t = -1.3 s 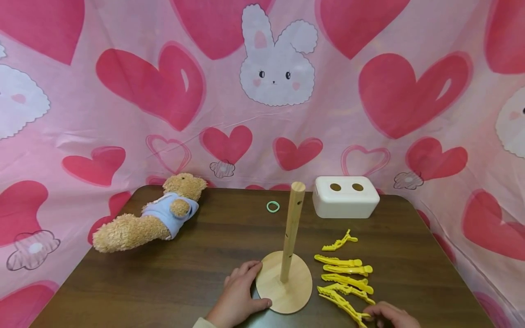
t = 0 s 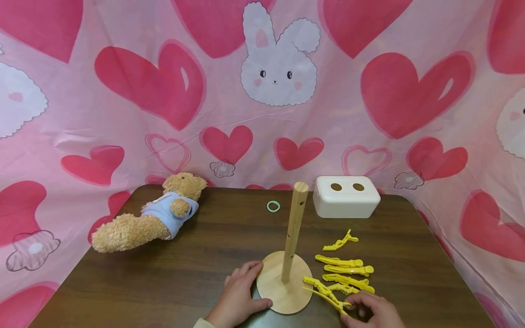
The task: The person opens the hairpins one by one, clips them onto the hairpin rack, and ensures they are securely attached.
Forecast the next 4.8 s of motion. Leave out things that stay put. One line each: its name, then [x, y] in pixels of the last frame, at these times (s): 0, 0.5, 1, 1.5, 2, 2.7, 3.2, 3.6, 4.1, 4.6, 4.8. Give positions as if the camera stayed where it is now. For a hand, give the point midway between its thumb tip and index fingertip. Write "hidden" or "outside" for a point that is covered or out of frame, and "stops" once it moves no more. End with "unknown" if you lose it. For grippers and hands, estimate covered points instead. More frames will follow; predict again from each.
yellow hair clip: [327, 295] [320, 290] [310, 285] [302, 280] [298, 279] [293, 278] stops
right hand: [345, 317] [338, 311] [327, 305] [317, 298] [313, 294] [304, 292] [304, 290] [311, 289] [323, 296] [344, 301] [356, 300]

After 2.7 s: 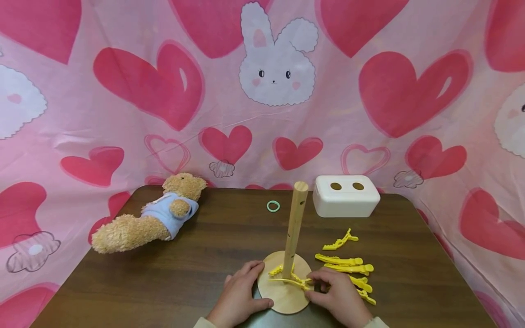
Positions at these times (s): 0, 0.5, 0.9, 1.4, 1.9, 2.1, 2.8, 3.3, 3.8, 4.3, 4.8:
yellow hair clip: [358, 292] [358, 292] [358, 292] [358, 292] [358, 292] [358, 292] [348, 294] [346, 296] [340, 295] [335, 293] [328, 291]
right hand: [304, 291] [304, 289] [311, 289] [323, 295] [344, 300] [356, 299] [369, 304] [369, 311] [367, 311] [360, 308] [347, 309]

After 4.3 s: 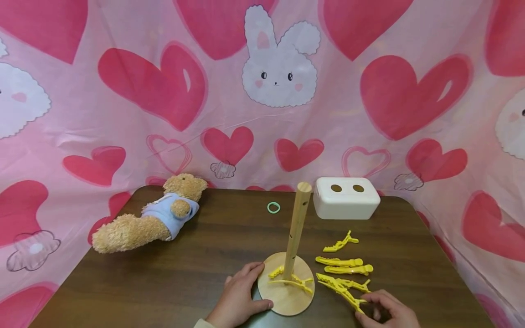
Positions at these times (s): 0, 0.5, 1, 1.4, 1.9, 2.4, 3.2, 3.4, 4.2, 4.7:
yellow hair clip: [340, 290] [332, 288] [323, 286] [315, 283] [309, 282] [303, 278] [300, 276] [300, 276] [294, 275] [293, 276]
right hand: [361, 310] [348, 310] [339, 307] [332, 305] [327, 301] [320, 297] [318, 290] [317, 290] [308, 287] [306, 287]

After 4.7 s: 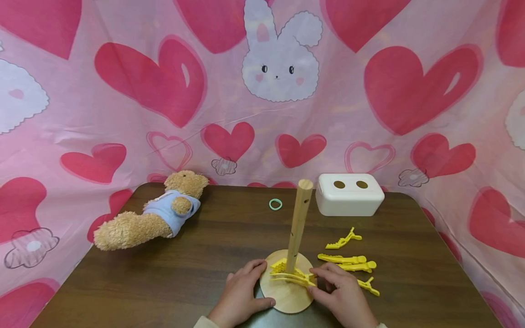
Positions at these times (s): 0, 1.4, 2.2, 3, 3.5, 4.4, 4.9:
yellow hair clip: [362, 283] [362, 283] [362, 283] [362, 283] [356, 283] [351, 277] [343, 277]
right hand: [308, 285] [311, 282] [331, 290] [359, 285] [371, 288] [366, 290] [357, 293]

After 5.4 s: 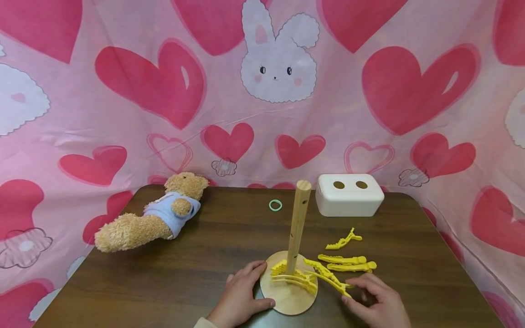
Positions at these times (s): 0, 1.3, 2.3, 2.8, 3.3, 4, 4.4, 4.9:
yellow hair clip: [327, 275] [306, 271] [301, 271] [297, 270] stops
right hand: [345, 295] [323, 288] [319, 283] [314, 281] [311, 279] [326, 269] [336, 266] [360, 257]

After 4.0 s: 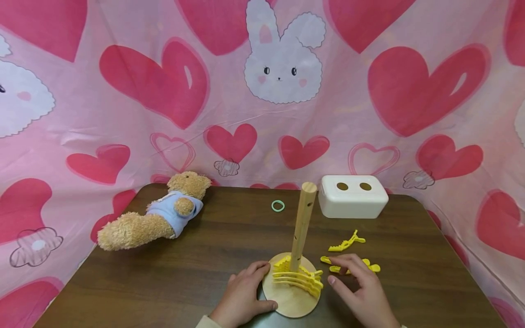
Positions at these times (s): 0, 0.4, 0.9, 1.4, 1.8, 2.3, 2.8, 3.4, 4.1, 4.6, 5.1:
yellow hair clip: [353, 270] [353, 270] [353, 270] [353, 270] [351, 270] [353, 272] [350, 269] [340, 267] [328, 276] [323, 277] [314, 274]
right hand: [329, 272] [339, 269] [363, 260] [379, 266] [377, 274] [374, 285] [370, 279] [362, 282] [346, 290] [341, 290] [333, 290]

